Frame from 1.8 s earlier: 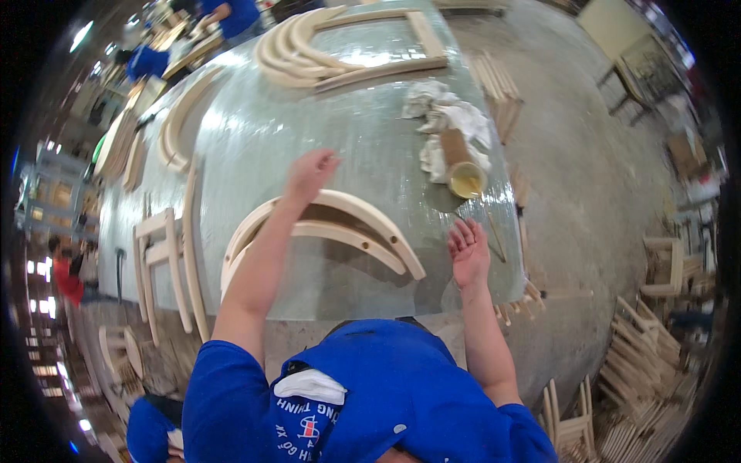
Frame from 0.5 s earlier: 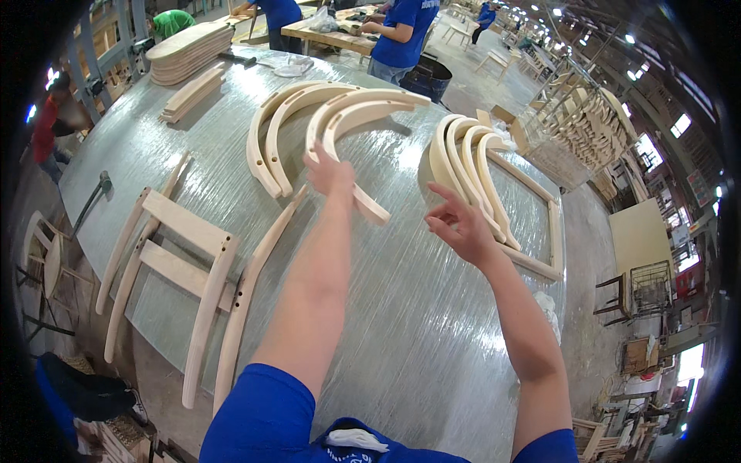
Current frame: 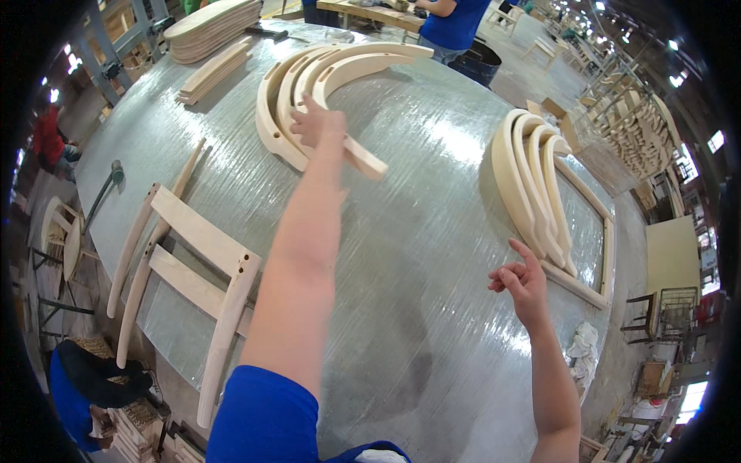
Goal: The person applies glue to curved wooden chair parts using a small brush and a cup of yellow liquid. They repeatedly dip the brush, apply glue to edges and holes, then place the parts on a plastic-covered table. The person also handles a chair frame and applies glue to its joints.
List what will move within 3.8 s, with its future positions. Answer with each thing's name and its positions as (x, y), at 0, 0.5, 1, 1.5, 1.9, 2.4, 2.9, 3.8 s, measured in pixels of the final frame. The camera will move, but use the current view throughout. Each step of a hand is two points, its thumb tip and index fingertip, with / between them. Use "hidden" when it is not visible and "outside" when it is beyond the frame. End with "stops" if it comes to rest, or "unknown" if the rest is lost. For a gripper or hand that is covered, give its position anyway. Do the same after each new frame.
pair of curved wooden backrests: (276, 90) (275, 81) (276, 78) (291, 82) (455, 309) (467, 382) stops
glue cup with brown flap: (566, 420) (566, 420) (566, 420) (566, 420) (566, 420) (566, 420) (560, 413) (542, 431)
thin wooden glue brush: (548, 445) (548, 445) (548, 445) (548, 445) (548, 445) (548, 445) (578, 443) (569, 450)
left hand: (329, 118)/(300, 95) (298, 123)/(262, 111) (289, 114)/(253, 97) (257, 194)/(233, 159) (325, 396)/(338, 352) (405, 428)/(441, 397) (576, 377)/(577, 354) (531, 407)/(530, 400)
right hand: (502, 270)/(509, 240) (484, 290)/(488, 267) (500, 315)/(503, 299) (541, 360)/(545, 338) (535, 445)/(537, 433) (543, 446)/(540, 440) (574, 438)/(572, 436) (565, 442)/(564, 440)

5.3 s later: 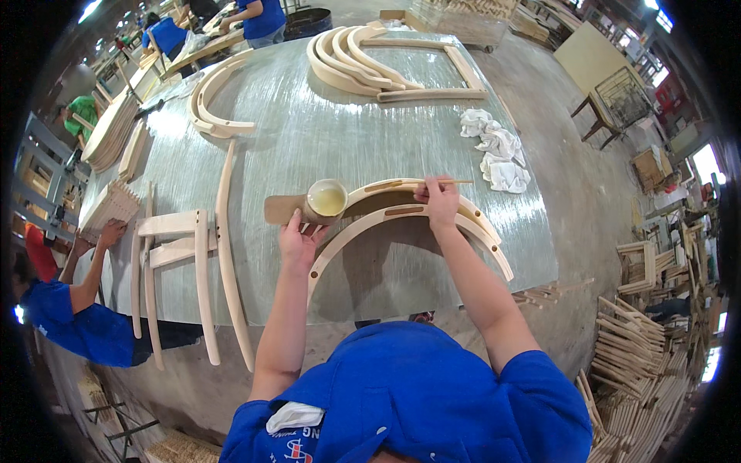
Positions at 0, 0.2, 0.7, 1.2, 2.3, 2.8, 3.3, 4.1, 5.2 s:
glue cup with brown flap: (324, 201) (317, 203) (309, 212) (316, 209) (364, 190) (318, 200) (309, 201) (335, 201) (380, 208)
thin wooden glue brush: (431, 183) (422, 182) (398, 182) (421, 176) (414, 186) (421, 178) (399, 181) (430, 182) (443, 217)
left hand: (297, 210)/(303, 207) (291, 214)/(300, 211) (286, 223)/(294, 219) (293, 216)/(297, 209) (333, 196)/(335, 190) (291, 214)/(293, 209) (286, 216)/(289, 210) (306, 210)/(306, 202) (347, 211)/(349, 204)
right hand: (430, 176)/(431, 183) (416, 177)/(417, 183) (395, 179)/(399, 185) (417, 176)/(421, 174) (424, 180)/(422, 184) (413, 175)/(415, 177) (395, 181)/(400, 183) (418, 185)/(418, 182) (452, 208)/(448, 215)

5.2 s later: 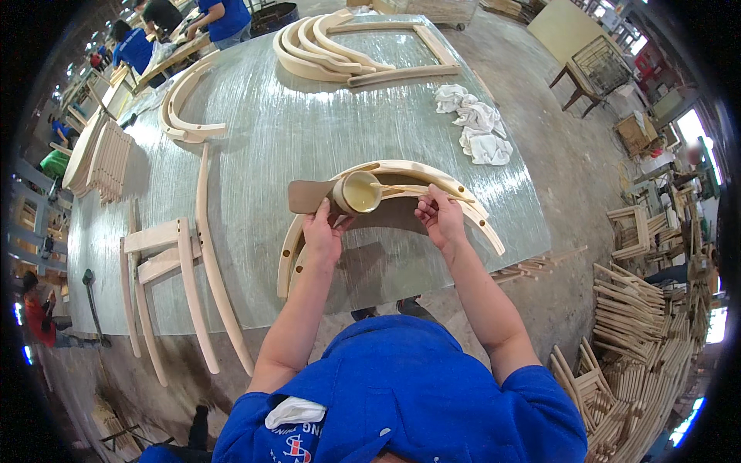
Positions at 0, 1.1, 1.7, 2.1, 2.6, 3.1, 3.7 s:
glue cup with brown flap: (357, 193) (308, 197) (302, 196) (316, 193) (311, 198) (347, 205) (369, 195)
thin wooden glue brush: (424, 196) (420, 188) (385, 198) (417, 189) (424, 182) (401, 193) (416, 197)
left hand: (325, 200)/(326, 194) (280, 212)/(282, 205) (280, 212)/(285, 205) (293, 203)/(296, 195) (285, 211)/(290, 202) (311, 214)/(314, 205) (336, 204)/(335, 196)
right hand: (433, 186)/(429, 193) (403, 184)/(410, 192) (388, 198)/(391, 196) (410, 189)/(417, 196) (428, 175)/(433, 176) (406, 181)/(408, 188) (427, 192)/(422, 197)

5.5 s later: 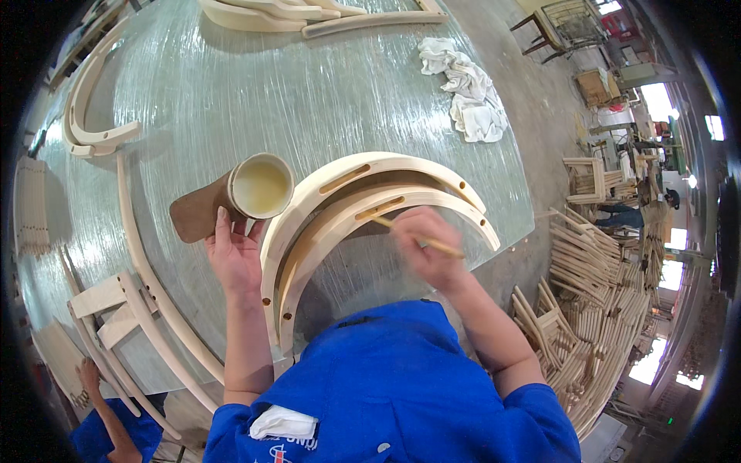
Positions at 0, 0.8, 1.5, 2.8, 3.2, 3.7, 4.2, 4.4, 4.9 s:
pair of curved wooden backrests: (353, 191) (353, 191) (353, 191) (206, 67) (106, 27) (106, 71) stops
pair of curved wooden backrests: (237, 14) (237, 14) (237, 14) (237, 14) (237, 14) (237, 14) (237, 14) (237, 14) outside
glue cup with brown flap: (258, 189) (333, 202) (500, 145) stops
thin wooden glue brush: (417, 236) (462, 239) (519, 180) (512, 182) stops
left hand: (221, 213)/(217, 199) (270, 219)/(267, 196) (476, 120)/(470, 122) (233, 206)/(183, 185) (124, 71)/(96, 80) (98, 76)/(121, 60) (239, 37)/(237, 46) (249, 18)/(209, 14) (230, 7)/(193, 8)
right hand: (401, 232)/(404, 233) (454, 241)/(456, 236) (528, 200)/(520, 190) outside outside (442, 102)/(444, 79) (428, 188)/(429, 164) (424, 200)/(424, 182) (433, 211)/(430, 200)

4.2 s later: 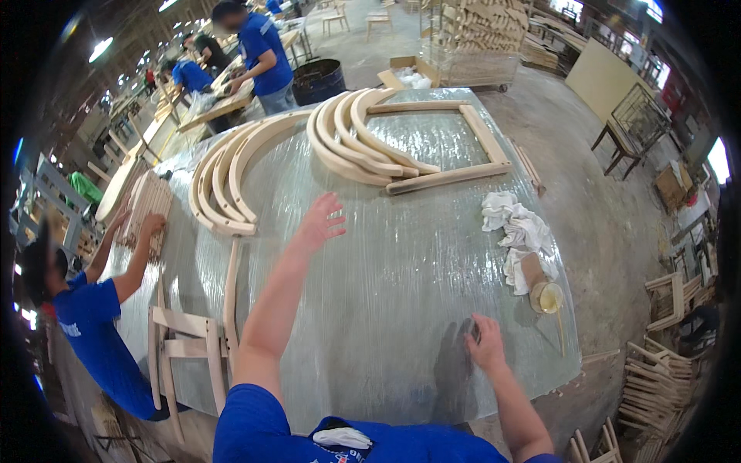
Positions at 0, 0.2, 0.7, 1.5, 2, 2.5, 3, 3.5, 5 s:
pair of curved wooden backrests: (324, 145) (324, 145) (316, 135) (281, 271) (330, 326) (384, 353) (405, 321) (384, 332) (411, 327)
thin wooden glue brush: (560, 330) (560, 330) (560, 330) hidden hidden hidden hidden hidden (600, 315)
left hand: (331, 195)/(333, 196) (343, 172)/(313, 159) (333, 151)/(304, 143) (309, 328)/(270, 311) (426, 381)/(412, 364) (344, 423)/(311, 401) (342, 369)/(332, 361) (327, 396)/(313, 391) (535, 284)/(531, 287)
right hand: (472, 335)/(476, 314) (467, 345)/(469, 330) (474, 355)/(473, 345) (457, 335)/(459, 324) (421, 371)/(408, 345) (475, 357)/(472, 332) (479, 347)/(494, 316) (487, 347)/(502, 317) (595, 313)/(592, 313)

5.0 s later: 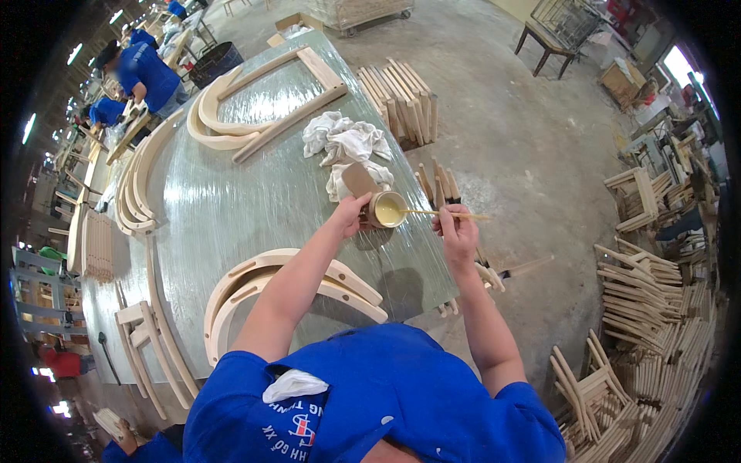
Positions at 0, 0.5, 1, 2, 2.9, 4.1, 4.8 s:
glue cup with brown flap: (387, 210) (300, 258) (201, 335) (184, 351) (198, 394) (192, 381) (207, 405)
thin wooden glue brush: (442, 213) (363, 234) (250, 297) (196, 314) (191, 328) (199, 341) (201, 356)
left hand: (372, 193)/(375, 198) (289, 241)/(300, 239) (203, 322)/(211, 313) (188, 350)/(195, 341) (204, 402)/(206, 393) (198, 386)/(200, 378) (213, 414)/(215, 407)
right hand: (444, 212)/(443, 212) (378, 225)/(376, 229) (252, 288)/(255, 297) (195, 301)/(204, 307) (189, 332)/(192, 326) (194, 328)/(200, 330) (201, 360)/(201, 354)

